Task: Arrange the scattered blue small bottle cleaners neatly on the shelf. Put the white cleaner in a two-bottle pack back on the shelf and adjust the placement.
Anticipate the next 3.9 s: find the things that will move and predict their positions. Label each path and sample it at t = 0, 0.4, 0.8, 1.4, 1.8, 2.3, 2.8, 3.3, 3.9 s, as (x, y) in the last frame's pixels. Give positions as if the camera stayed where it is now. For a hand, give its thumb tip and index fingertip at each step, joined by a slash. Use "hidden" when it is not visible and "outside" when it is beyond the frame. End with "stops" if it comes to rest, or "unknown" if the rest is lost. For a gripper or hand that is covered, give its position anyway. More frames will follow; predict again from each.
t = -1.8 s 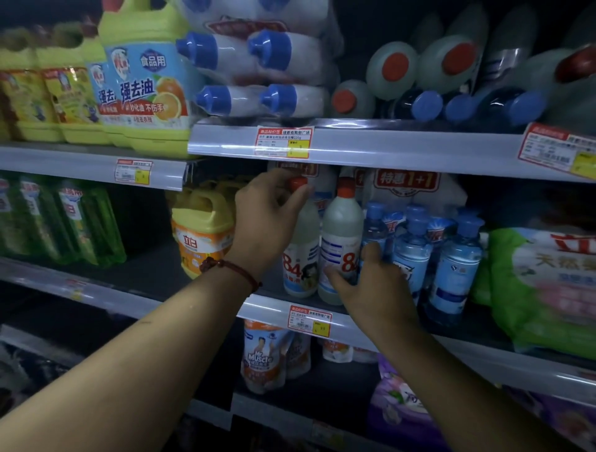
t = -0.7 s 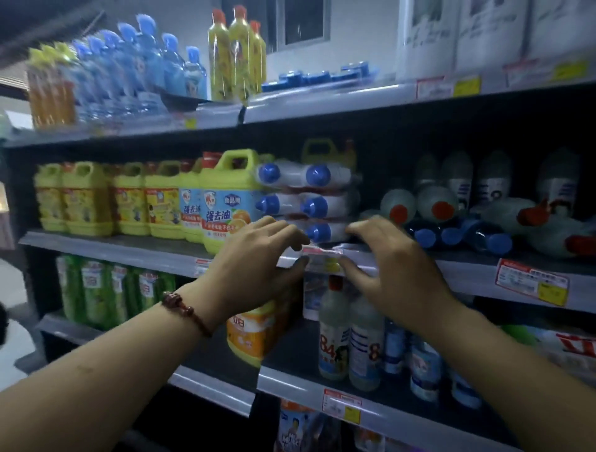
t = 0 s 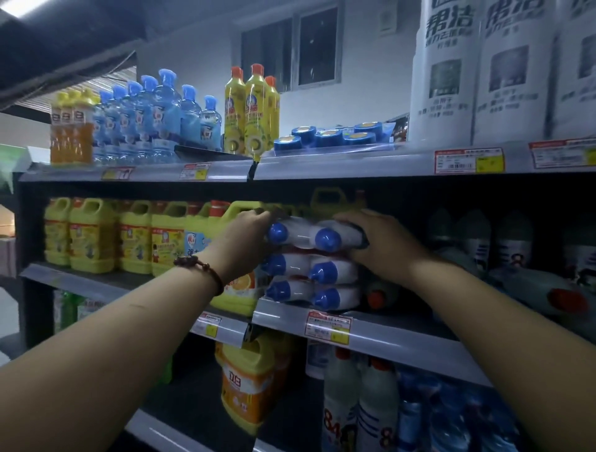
white cleaner twin pack: (315, 234) (316, 210) (328, 184) outside outside outside (240, 429) (240, 449) (270, 405)
left hand: (283, 245)/(281, 218) (279, 223)/(278, 193) (261, 126)/(260, 113) outside/(251, 450) outside outside outside outside (247, 421)/(251, 419)
right hand: (344, 249)/(329, 225) (354, 230)/(344, 202) (397, 127)/(394, 107) outside outside outside outside outside/(269, 451) (289, 444)/(293, 410)

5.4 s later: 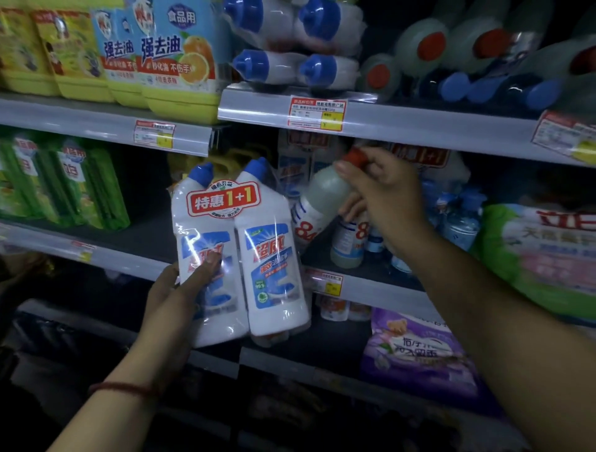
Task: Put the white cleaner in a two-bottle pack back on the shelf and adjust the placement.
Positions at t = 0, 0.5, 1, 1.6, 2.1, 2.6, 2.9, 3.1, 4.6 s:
white cleaner twin pack: (240, 256) (296, 257) (347, 265) (365, 253) (314, 263) (279, 219) (285, 197) (288, 191) (302, 179)
84 disinfectant bottle with red cap: (321, 200) (452, 240) (524, 244) (482, 239) (480, 244) stops
left hand: (216, 256)/(220, 258) (276, 263)/(273, 259) (325, 270)/(315, 264) (342, 266)/(327, 257) (295, 262)/(291, 258) (259, 212)/(260, 219) (269, 193)/(269, 197) (272, 186)/(270, 191) (277, 219)/(274, 209)
right hand: (341, 165)/(342, 164) (484, 177)/(477, 179) (574, 172)/(569, 199) (488, 197)/(505, 198) (349, 273)/(356, 258) (303, 245)/(311, 221) (311, 219)/(316, 196) (310, 217)/(319, 188) (303, 230)/(333, 207)

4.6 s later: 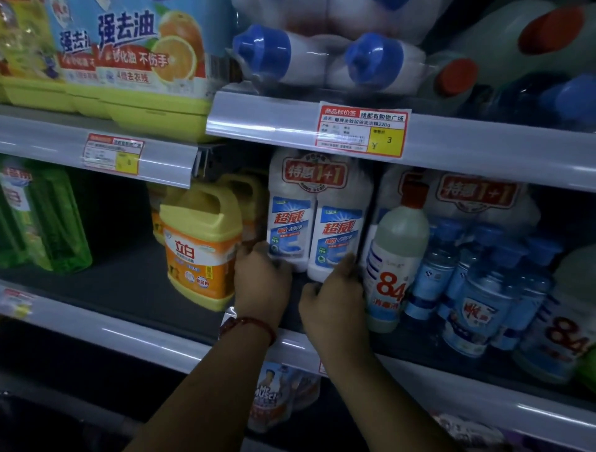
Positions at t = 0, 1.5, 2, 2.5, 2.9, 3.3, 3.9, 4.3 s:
white cleaner twin pack: (315, 214) (331, 227) stops
white cleaner twin pack: (345, 14) (345, 14) outside outside outside hidden outside (122, 396)
left hand: (280, 264)/(276, 250) (278, 227)/(272, 180) (253, 3)/outside outside outside unknown
right hand: (316, 282)/(354, 251) (308, 230)/(300, 176) (380, 9)/outside outside unknown

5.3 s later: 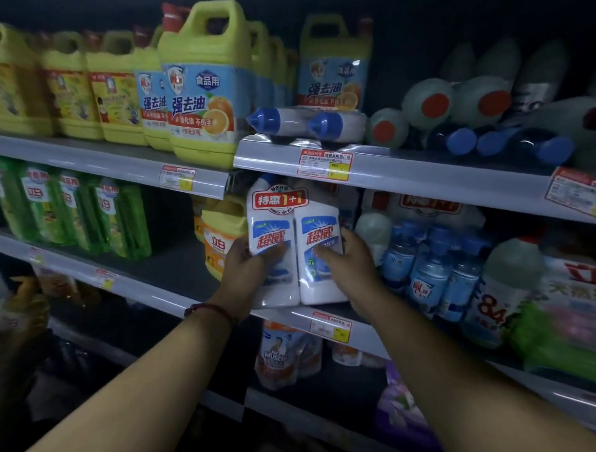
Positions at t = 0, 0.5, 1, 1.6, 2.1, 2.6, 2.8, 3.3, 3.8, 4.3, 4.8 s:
white cleaner twin pack: (296, 244) (300, 230) (304, 224) (309, 229) stops
white cleaner twin pack: (307, 124) (307, 124) (307, 124) (307, 124) (307, 124) (297, 118) (300, 103) (292, 33) outside (242, 174) (203, 271)
left hand: (286, 246)/(275, 241) (291, 233)/(287, 222) (299, 252)/(278, 224) (273, 265)/(272, 237) (260, 156)/(246, 124) (277, 135)/(271, 105) (281, 117)/(267, 90) (288, 97)/(234, 27) outside (204, 153)/(178, 155) (280, 377)/(199, 271)
right hand: (316, 248)/(321, 236) (318, 256)/(330, 239) (307, 274)/(344, 240) (318, 261)/(326, 234) (324, 159)/(334, 136) (329, 136)/(325, 105) (338, 110)/(335, 101) (328, 8)/outside outside (236, 209)/(276, 175) (206, 322)/(222, 294)

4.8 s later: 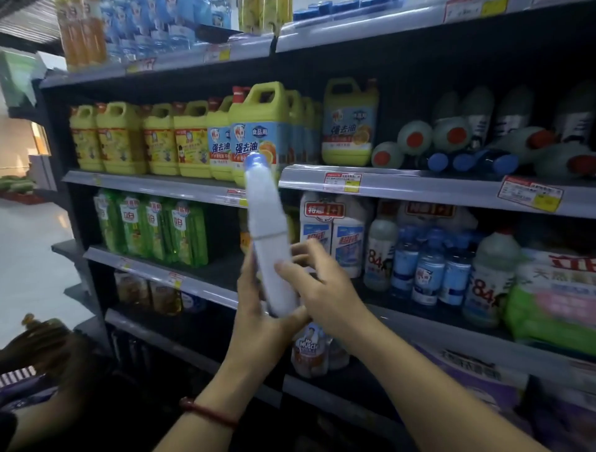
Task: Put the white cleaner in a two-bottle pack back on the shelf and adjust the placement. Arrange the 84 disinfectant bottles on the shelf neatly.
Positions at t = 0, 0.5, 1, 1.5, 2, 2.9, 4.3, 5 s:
white cleaner twin pack: (271, 238) (309, 297) (332, 253) (332, 235) (329, 240) (340, 234) stops
left hand: (314, 306)/(265, 244) (307, 342)/(307, 307) (327, 268)/(321, 257) (323, 253)/(315, 234) (310, 273)/(308, 256) (408, 252)/(402, 219) (419, 159)/(404, 162) (439, 157)/(434, 147)
right hand: (273, 264)/(279, 254) (329, 287)/(330, 285) (351, 248)/(358, 248) (347, 242)/(357, 237) (349, 265)/(354, 244) (442, 252)/(444, 217) (451, 167)/(463, 151) (461, 157)/(462, 152)

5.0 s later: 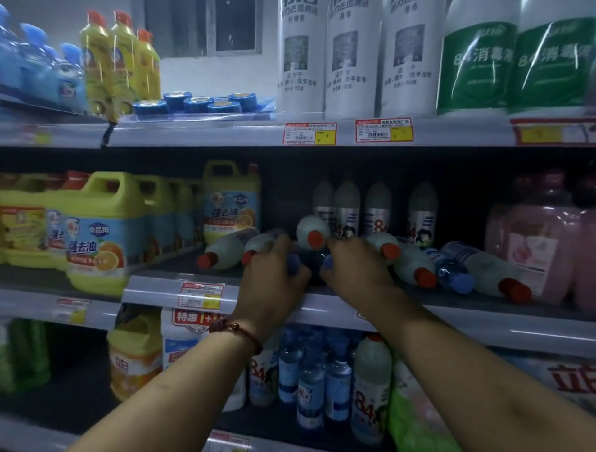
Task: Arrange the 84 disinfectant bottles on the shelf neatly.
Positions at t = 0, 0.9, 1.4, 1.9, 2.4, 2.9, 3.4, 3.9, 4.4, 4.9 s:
small blue cleaner bottle: (292, 264) (162, 199) (159, 222) (184, 215) (193, 217) stops
small blue cleaner bottle: (327, 264) hidden hidden hidden hidden hidden (318, 259) (321, 230) (250, 206) (166, 214)
84 disinfectant bottle with red cap: (228, 250) (228, 250) (208, 256) (228, 252) (227, 251) (218, 250) (218, 250) (218, 250) (218, 250) (212, 249)
84 disinfectant bottle with red cap: (263, 245) (250, 244) hidden hidden hidden (251, 252) (251, 252) (288, 246) (282, 255) (282, 255)
84 disinfectant bottle with red cap: (313, 232) hidden hidden hidden hidden (284, 260) hidden hidden hidden hidden
left hand: (302, 268)/(296, 257) (159, 132)/(146, 143) (168, 169)/(158, 176) (191, 247)/(191, 212) (207, 242)/(194, 237) (189, 231)/(187, 245) (256, 244)/(260, 235) (300, 254)/(293, 226) (258, 238)/(246, 217) (182, 240)/(176, 232)
right hand: (327, 262)/(328, 255) (242, 249)/(239, 227) (210, 269)/(188, 248) (228, 269)/(207, 249) (228, 265)/(208, 241) (270, 274)/(272, 248) (318, 278)/(311, 259) (323, 201)/(329, 205) (263, 166)/(270, 173) (187, 257)/(193, 244)

